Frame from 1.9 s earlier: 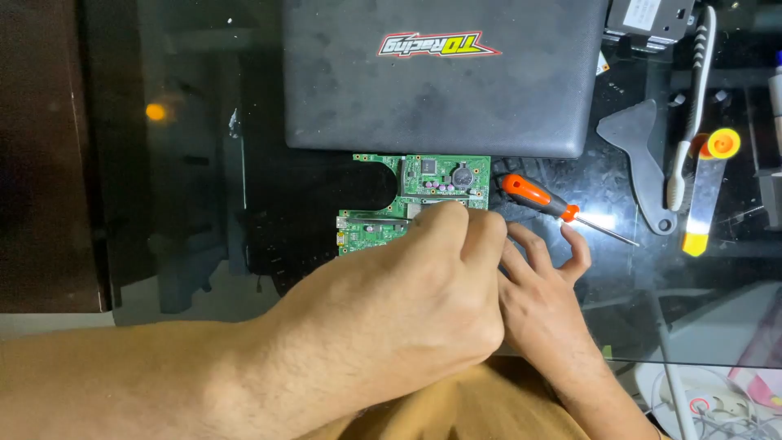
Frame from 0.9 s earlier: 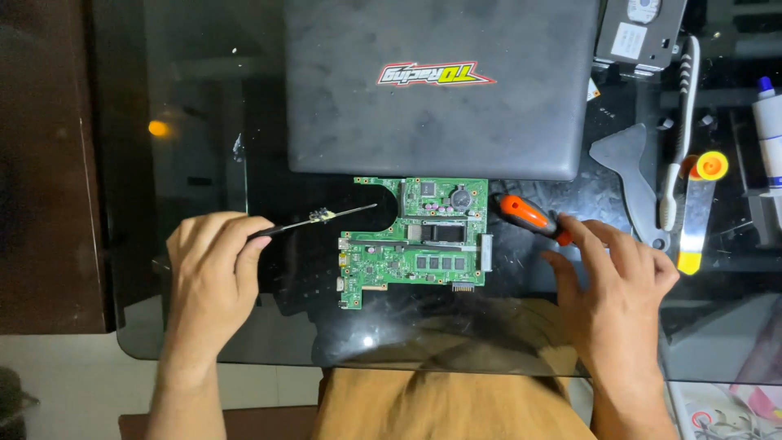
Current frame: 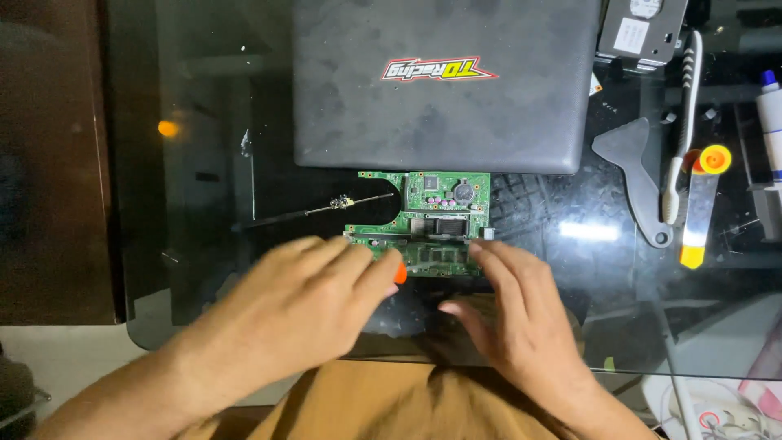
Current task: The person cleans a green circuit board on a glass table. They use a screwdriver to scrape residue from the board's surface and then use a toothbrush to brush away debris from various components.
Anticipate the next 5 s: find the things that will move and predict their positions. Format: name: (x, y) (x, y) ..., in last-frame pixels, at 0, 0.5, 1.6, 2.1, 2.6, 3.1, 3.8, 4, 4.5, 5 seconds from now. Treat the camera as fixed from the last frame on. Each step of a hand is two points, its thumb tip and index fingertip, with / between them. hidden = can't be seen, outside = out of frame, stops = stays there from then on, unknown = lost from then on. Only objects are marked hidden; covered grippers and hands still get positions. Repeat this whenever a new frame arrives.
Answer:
orange and black handled screwdriver: (393, 270) (381, 250) (413, 239) (426, 239) (437, 238) (415, 238) (446, 230) (396, 232) (446, 224) (405, 245)
left hand: (378, 277)/(383, 268) (370, 258)/(362, 248) (373, 251)/(374, 252) (401, 257)/(384, 270) (386, 280)/(380, 291) (414, 246)/(380, 284) (376, 260)/(386, 285) (366, 207)/(378, 267) (369, 252)/(400, 269) (409, 274)/(376, 246)
right hand: (444, 305)/(476, 248) (445, 311)/(455, 244) (447, 310)/(456, 245) (455, 317)/(475, 248) (459, 318)/(471, 251) (454, 318)/(465, 250) (461, 318)/(471, 248) stops

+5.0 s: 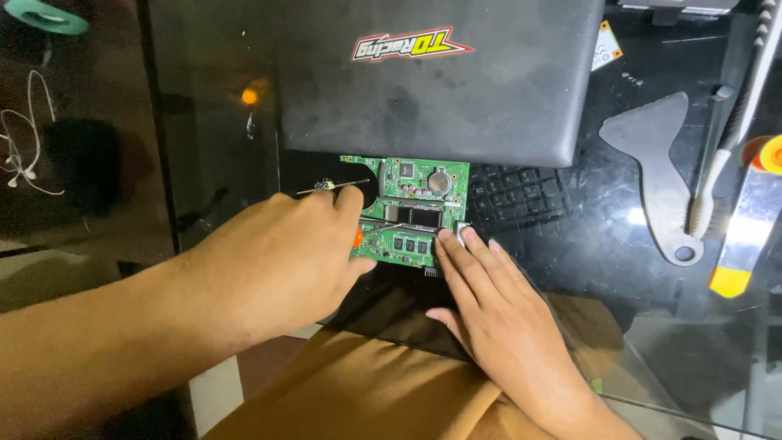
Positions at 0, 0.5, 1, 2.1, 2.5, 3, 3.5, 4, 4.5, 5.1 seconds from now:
orange and black handled screwdriver: (358, 237) (378, 233) (373, 243) (385, 235) (377, 240) (361, 231) (358, 225) (292, 230) (397, 294) (596, 233)
left hand: (367, 264)/(335, 235) (318, 235)/(312, 260) (324, 258)/(325, 289) (339, 236)/(326, 261) (322, 249)/(322, 259) (379, 231)/(338, 270) (369, 228)/(312, 262) (285, 238)/(287, 227) (386, 323)/(370, 282) (278, 202)/(279, 192)
right hand: (425, 310)/(440, 242) (434, 316)/(440, 248) (431, 321)/(437, 251) (435, 317)/(442, 249) (435, 317)/(439, 249) (435, 311)/(441, 245) (435, 319)/(442, 250) (415, 316)/(420, 255) (446, 288)/(432, 285) (628, 260)/(611, 269)

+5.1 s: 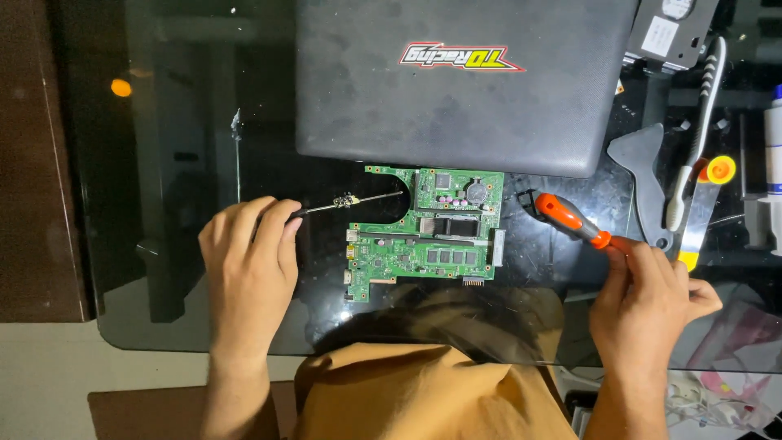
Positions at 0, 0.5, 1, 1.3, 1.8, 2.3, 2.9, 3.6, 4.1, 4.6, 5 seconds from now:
orange and black handled screwdriver: (593, 235) (585, 218) stops
thin dark screwdriver with screws stuck on its shaft: (318, 209) (379, 253) (411, 243) (429, 243) (504, 260) hidden hidden hidden hidden hidden (399, 254)
left hand: (292, 219)/(295, 208) (317, 246)/(346, 246) (347, 244)/(367, 245) (378, 253)/(385, 245) (486, 303)/(427, 332) (456, 270)/(446, 324) (420, 302)/(424, 325) (481, 266)/(458, 327) (450, 262)/(436, 312) (396, 219)/(397, 269) (394, 255)/(339, 264)
right hand: (623, 254)/(610, 263) (613, 236)/(607, 234) (523, 272)/(554, 244) (471, 294)/(494, 243) (478, 293)/(490, 248) (504, 291)/(497, 268) (477, 298)/(487, 251) (507, 292)/(494, 268) (480, 295)/(487, 253) (475, 301)/(485, 253) (478, 297)/(489, 247)

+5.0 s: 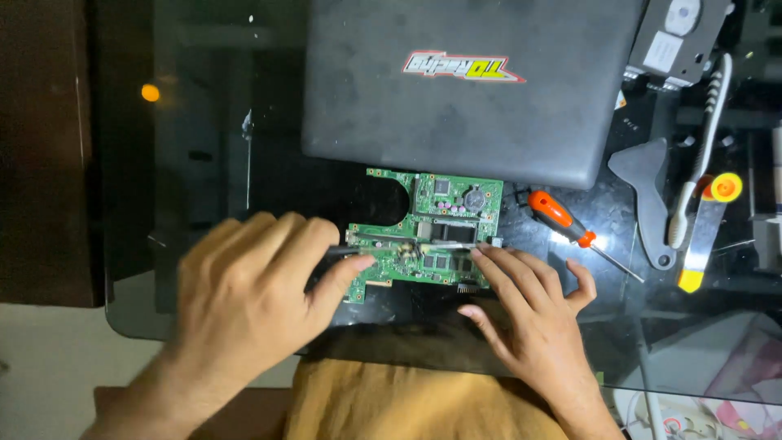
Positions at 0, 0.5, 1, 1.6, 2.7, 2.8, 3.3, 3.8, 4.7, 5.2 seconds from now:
thin dark screwdriver with screws stuck on its shaft: (373, 249) (422, 270) (424, 289) (387, 284) (438, 320) (438, 321) (436, 320) (430, 313) (368, 234) (384, 234)
left hand: (373, 253)/(319, 258) (417, 270)/(382, 277) (421, 290)/(384, 295) (385, 288)/(354, 292) (419, 325)/(402, 325) (417, 327)/(402, 329) (407, 324)/(410, 315) (406, 318)/(402, 306) (333, 232)/(336, 237) (349, 234)/(350, 231)
right hand: (463, 304)/(476, 254) (483, 276)/(483, 269) (506, 276)/(477, 295) (562, 293)/(571, 296) (551, 315)/(560, 269) (549, 315)/(563, 275) (554, 310)/(584, 295) (536, 309)/(569, 294) (424, 290)/(450, 236) (426, 290)/(452, 237)

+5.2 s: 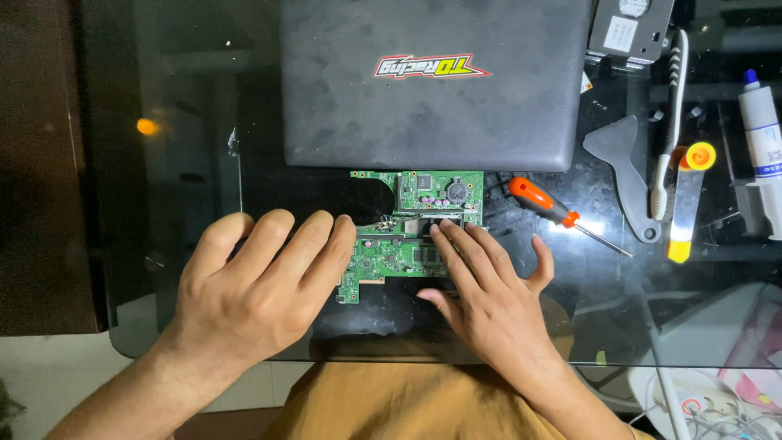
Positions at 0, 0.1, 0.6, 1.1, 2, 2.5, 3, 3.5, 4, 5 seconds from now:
thin dark screwdriver with screws stuck on its shaft: (364, 226) (365, 226) (379, 265) (383, 279) (389, 298) (351, 242) (373, 223) (383, 220) hidden hidden
left hand: (329, 229)/(331, 227) (331, 227)/(333, 226) (352, 259)/(337, 264) (364, 279)/(350, 274) (375, 303)/(355, 294) (333, 241)/(316, 235) (352, 208)/(339, 217) (360, 206)/(346, 219) (377, 210)/(354, 220) (408, 224)/(391, 272)
right hand: (419, 284)/(439, 229) (419, 285)/(439, 231) (488, 275)/(494, 245) (481, 277)/(482, 276) (488, 292)/(491, 290) (423, 300)/(450, 238) (421, 291)/(441, 230) (420, 291)/(442, 231) (423, 292)/(443, 233) (426, 294)/(452, 260)

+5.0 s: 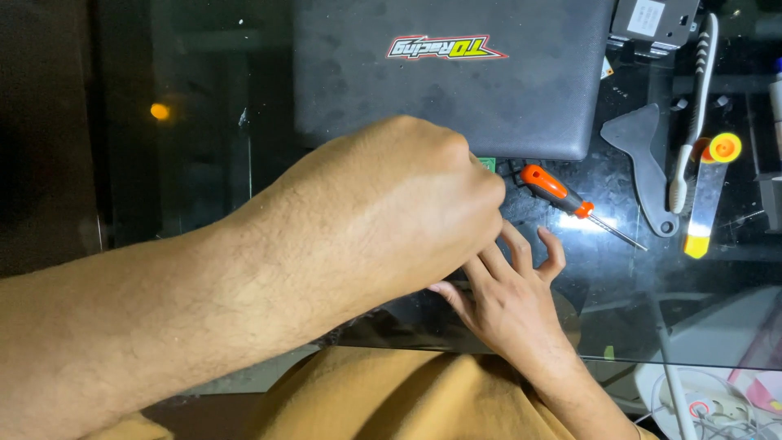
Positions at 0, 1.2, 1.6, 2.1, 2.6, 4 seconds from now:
left hand: (416, 202)/(398, 249) (410, 197)/(405, 239) (395, 204)/(397, 223) (422, 211)/(415, 237) (419, 191)/(406, 235) (388, 230)/(317, 256)
right hand: (432, 278)/(460, 245) (431, 275)/(500, 217) (430, 276)/(492, 214) (430, 277)/(494, 221) (430, 278)/(491, 217) (468, 283)/(530, 245)

